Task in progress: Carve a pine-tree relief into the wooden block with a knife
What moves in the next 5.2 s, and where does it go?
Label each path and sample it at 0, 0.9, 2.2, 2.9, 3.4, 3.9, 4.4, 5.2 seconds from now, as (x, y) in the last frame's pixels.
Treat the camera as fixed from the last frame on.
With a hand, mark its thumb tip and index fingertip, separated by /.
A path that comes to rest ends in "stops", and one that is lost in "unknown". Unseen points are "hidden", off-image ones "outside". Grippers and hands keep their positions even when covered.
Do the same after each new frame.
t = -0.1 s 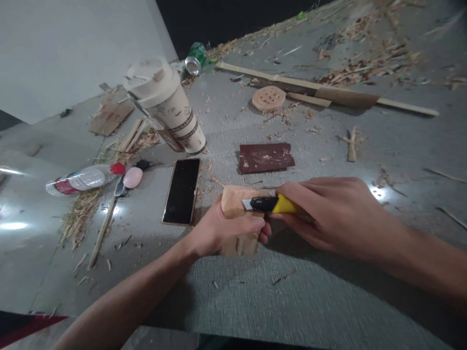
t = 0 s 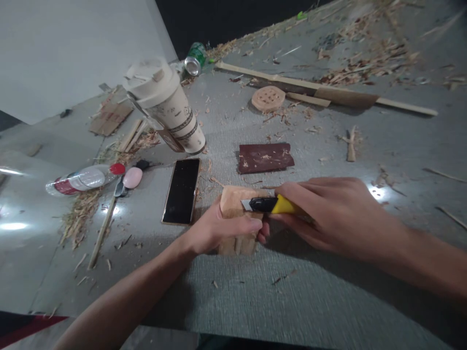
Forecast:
carved wooden block: (240, 220) (238, 218) (236, 216) stops
yellow and black utility knife: (279, 204) (276, 203) (271, 201) (270, 201) (268, 200) (266, 201) (266, 201) (275, 201)
left hand: (272, 225)/(270, 219) (260, 224)/(267, 223) (241, 220)/(264, 225) (235, 222)/(259, 225) (232, 219)/(250, 220) (230, 223)/(248, 220) (232, 224)/(250, 220) (235, 225)/(257, 219)
right hand: (277, 209)/(289, 211) (274, 211)/(285, 209) (273, 210)/(280, 213) (274, 210)/(273, 207) (270, 210)/(271, 208) (269, 209)/(272, 210) (268, 207)/(269, 209) (272, 209)/(278, 206)

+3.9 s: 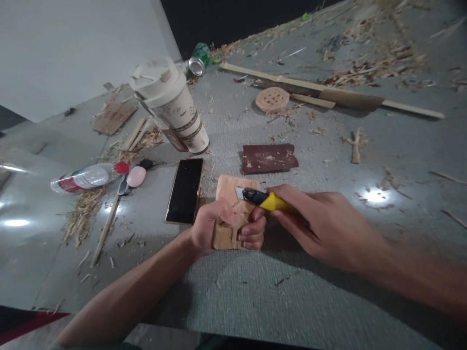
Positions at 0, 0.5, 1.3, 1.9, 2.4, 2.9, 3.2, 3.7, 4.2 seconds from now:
yellow and black utility knife: (270, 201) (270, 201) (279, 202) (281, 201) (280, 203) (274, 201) stops
left hand: (235, 223)/(253, 221) (237, 224)/(254, 221) (240, 225)/(261, 220) (246, 233)/(265, 225) (244, 233)/(262, 225) (241, 226)/(260, 224) stops
right hand: (273, 210)/(276, 211) (272, 208)/(273, 209) (276, 210)/(282, 207) (282, 210)/(284, 204) (282, 210)/(286, 206) (273, 208)/(282, 211) (271, 208)/(282, 211) stops

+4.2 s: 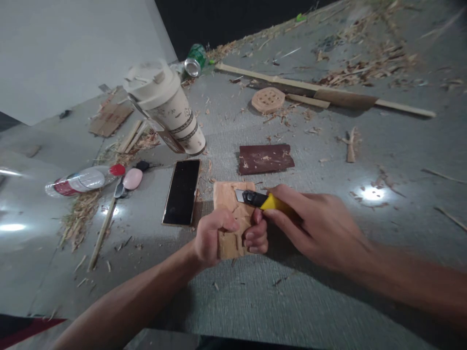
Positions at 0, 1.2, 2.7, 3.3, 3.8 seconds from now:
carved wooden block: (235, 219) (237, 222) (240, 222) (242, 226) (255, 231)
yellow and black utility knife: (269, 202) (299, 175) (280, 204) (282, 202) (323, 140)
left hand: (237, 227)/(256, 226) (243, 242)/(263, 226) (247, 237)/(265, 228) (245, 245)/(266, 233) (259, 280)/(272, 259)
right hand: (267, 209)/(278, 214) (288, 181)/(296, 185) (273, 215)/(292, 210) (273, 212)/(294, 209) (314, 139)/(339, 172)

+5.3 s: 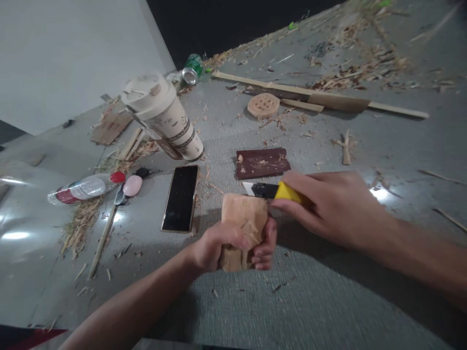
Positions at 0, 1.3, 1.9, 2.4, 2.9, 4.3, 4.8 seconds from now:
carved wooden block: (243, 230) (240, 226) (234, 224) (230, 218) (245, 233) hidden (233, 220)
yellow and black utility knife: (281, 193) (280, 201) (278, 198) (276, 194) (324, 146) (302, 162) (285, 196)
left hand: (248, 250)/(268, 237) (244, 241)/(265, 233) (238, 239)/(258, 228) (237, 238)/(254, 222) (254, 267)/(270, 246) unknown
right hand: (273, 204)/(289, 199) (274, 214)/(291, 207) (271, 204)/(292, 203) (264, 202)/(289, 201) (309, 145)/(349, 163) (289, 172)/(318, 182) (276, 209)/(298, 204)

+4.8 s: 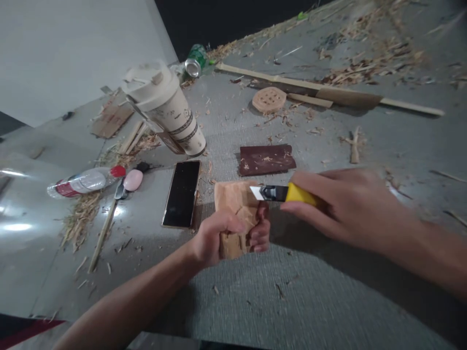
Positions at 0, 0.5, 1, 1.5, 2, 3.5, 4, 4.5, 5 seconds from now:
carved wooden block: (236, 218) (239, 221) (240, 223) (236, 218) (240, 222) (246, 231) (244, 227) (242, 223) (235, 220)
yellow and black utility knife: (290, 194) (283, 201) (284, 201) (285, 198) (299, 182) (303, 169) (284, 203) (285, 198) (296, 178)
left hand: (243, 232)/(261, 220) (248, 236)/(265, 227) (247, 241)/(264, 229) (246, 241)/(259, 227) (244, 236)/(263, 227) (252, 248)/(272, 239) (246, 236)/(269, 231) (244, 235)/(265, 228) (238, 227)/(255, 220)
right hand: (282, 207)/(303, 202) (275, 216)/(296, 209) (274, 216)/(299, 209) (277, 207)/(304, 203) (290, 190)/(318, 194) (294, 174)/(322, 183) (281, 215)/(300, 210) (277, 209)/(302, 204) (287, 185)/(312, 187)

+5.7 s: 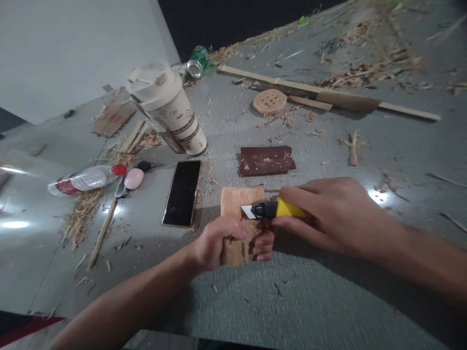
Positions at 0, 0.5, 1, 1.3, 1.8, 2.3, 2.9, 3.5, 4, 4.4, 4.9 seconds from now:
yellow and black utility knife: (280, 209) (280, 208) (284, 198) (285, 194) (277, 208) (275, 209) (272, 207) (277, 204) (273, 206) (270, 204) (273, 209)
left hand: (250, 237)/(268, 234) (253, 241)/(270, 234) (265, 211)/(269, 213) (263, 214)/(262, 186) (279, 240)/(263, 188) (280, 227)/(268, 195) (275, 214)/(266, 192) (276, 225)/(263, 192) (277, 217)/(265, 194) (269, 203)/(260, 197) (275, 220)/(259, 192)
right hand: (272, 222)/(291, 214) (272, 221)/(291, 214) (274, 209)/(293, 203) (277, 204)/(291, 198) (276, 217)/(284, 210) (276, 217)/(283, 213) (268, 215)/(283, 218) (274, 214)/(286, 212) (271, 215)/(284, 214) (266, 213)/(278, 214) (268, 218)/(281, 215)

